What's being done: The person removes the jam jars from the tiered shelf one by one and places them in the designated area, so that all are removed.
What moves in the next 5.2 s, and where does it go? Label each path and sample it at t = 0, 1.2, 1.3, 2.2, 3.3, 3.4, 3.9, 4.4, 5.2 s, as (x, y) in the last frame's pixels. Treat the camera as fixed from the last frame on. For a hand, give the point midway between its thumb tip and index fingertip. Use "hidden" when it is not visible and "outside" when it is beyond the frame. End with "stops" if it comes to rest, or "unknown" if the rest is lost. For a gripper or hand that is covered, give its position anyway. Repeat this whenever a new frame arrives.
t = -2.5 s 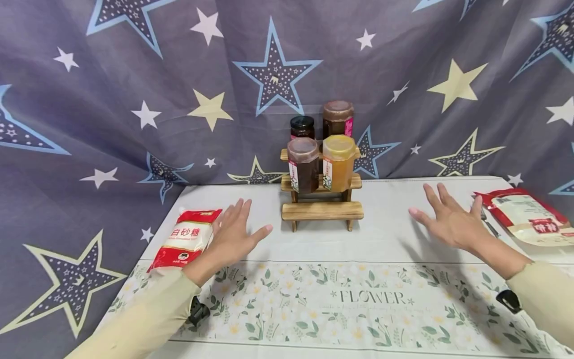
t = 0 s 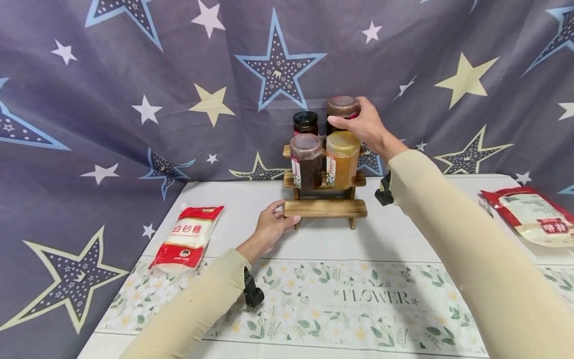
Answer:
brown jam jar with pink label: (342, 116) (376, 121) (382, 123) (413, 185) (410, 198) (409, 198) (410, 196) (395, 202) (395, 202)
right hand: (333, 111) (368, 105) (375, 108) (408, 172) (405, 186) (404, 186) (406, 180) (413, 146) (347, 104)

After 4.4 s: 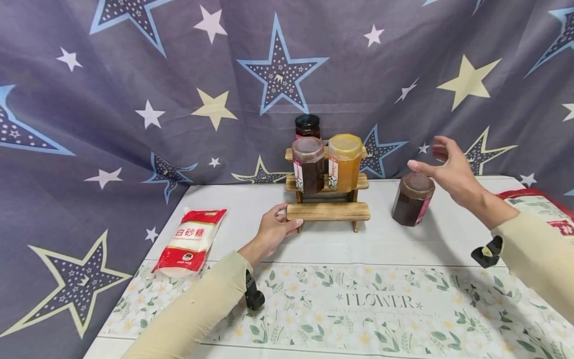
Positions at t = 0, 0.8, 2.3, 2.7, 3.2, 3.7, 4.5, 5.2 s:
small jam jar with black lid: (308, 128) (308, 128) (306, 129) (305, 130) (315, 122) (346, 111) (417, 126) (464, 162)
right hand: (415, 148) (349, 107) (295, 119) (296, 122) (305, 110) (338, 92) (412, 111) (460, 147)

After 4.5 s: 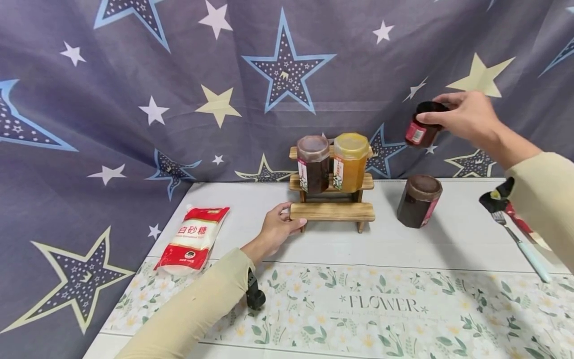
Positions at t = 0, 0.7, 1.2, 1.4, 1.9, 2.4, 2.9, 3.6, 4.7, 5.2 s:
small jam jar with black lid: (425, 125) (472, 162) (463, 187) (461, 193) (456, 199) stops
right hand: (420, 109) (467, 147) (454, 174) (449, 180) (445, 188) (445, 189) (448, 184) (427, 138) (342, 149) (341, 149)

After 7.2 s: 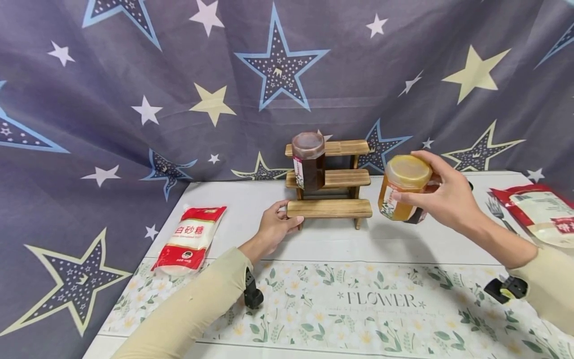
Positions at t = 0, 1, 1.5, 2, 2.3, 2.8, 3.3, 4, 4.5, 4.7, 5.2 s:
yellow jam jar: (403, 188) (421, 223) (424, 226) (425, 227) (423, 220) stops
dark purple jam jar with white label: (309, 162) (309, 162) (309, 162) (309, 162) (309, 162) (309, 162) (309, 162) (308, 161) (309, 160) (310, 161) (322, 161)
right hand: (395, 174) (417, 209) (419, 212) (419, 211) (428, 191) (383, 173) (327, 156) (297, 147) (295, 148) (295, 148) (309, 147)

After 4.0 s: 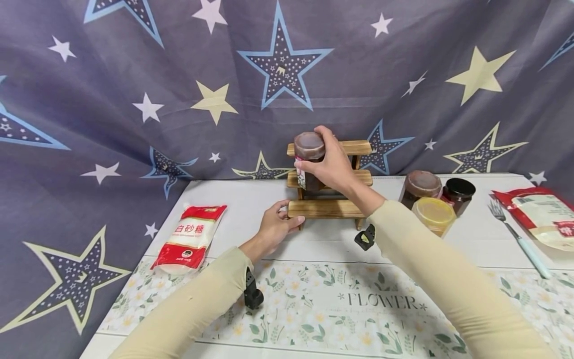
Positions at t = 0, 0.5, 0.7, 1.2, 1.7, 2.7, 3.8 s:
dark purple jam jar with white label: (310, 161) (311, 160) (312, 160) (324, 161) (368, 163) (494, 171) (480, 219)
right hand: (299, 147) (297, 148) (298, 148) (312, 147) (355, 145) (492, 150) (477, 202)

